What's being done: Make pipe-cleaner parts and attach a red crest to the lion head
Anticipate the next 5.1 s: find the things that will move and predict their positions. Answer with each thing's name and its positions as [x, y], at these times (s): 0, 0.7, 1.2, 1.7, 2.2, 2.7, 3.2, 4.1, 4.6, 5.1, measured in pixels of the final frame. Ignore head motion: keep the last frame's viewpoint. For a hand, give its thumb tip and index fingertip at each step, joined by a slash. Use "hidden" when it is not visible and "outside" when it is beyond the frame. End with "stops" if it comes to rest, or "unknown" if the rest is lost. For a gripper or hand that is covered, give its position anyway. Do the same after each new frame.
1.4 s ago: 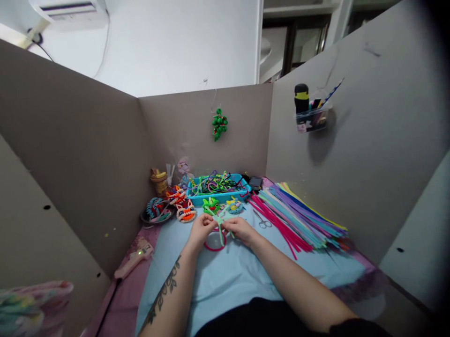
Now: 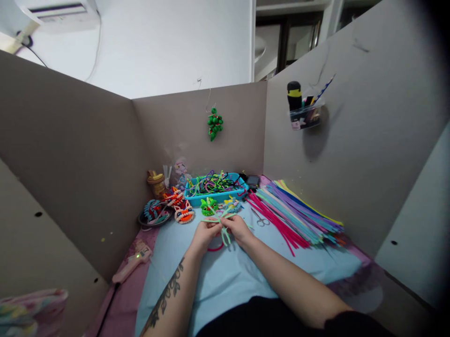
left hand: [224, 224]/[220, 223] [222, 231]/[216, 224] [222, 227]/[215, 220] [220, 228]/[215, 220] [213, 218]/[214, 219] [219, 224]/[218, 225] [214, 218]/[215, 219] [215, 223]/[215, 227] [218, 224]/[215, 232] [216, 224]/[216, 228]

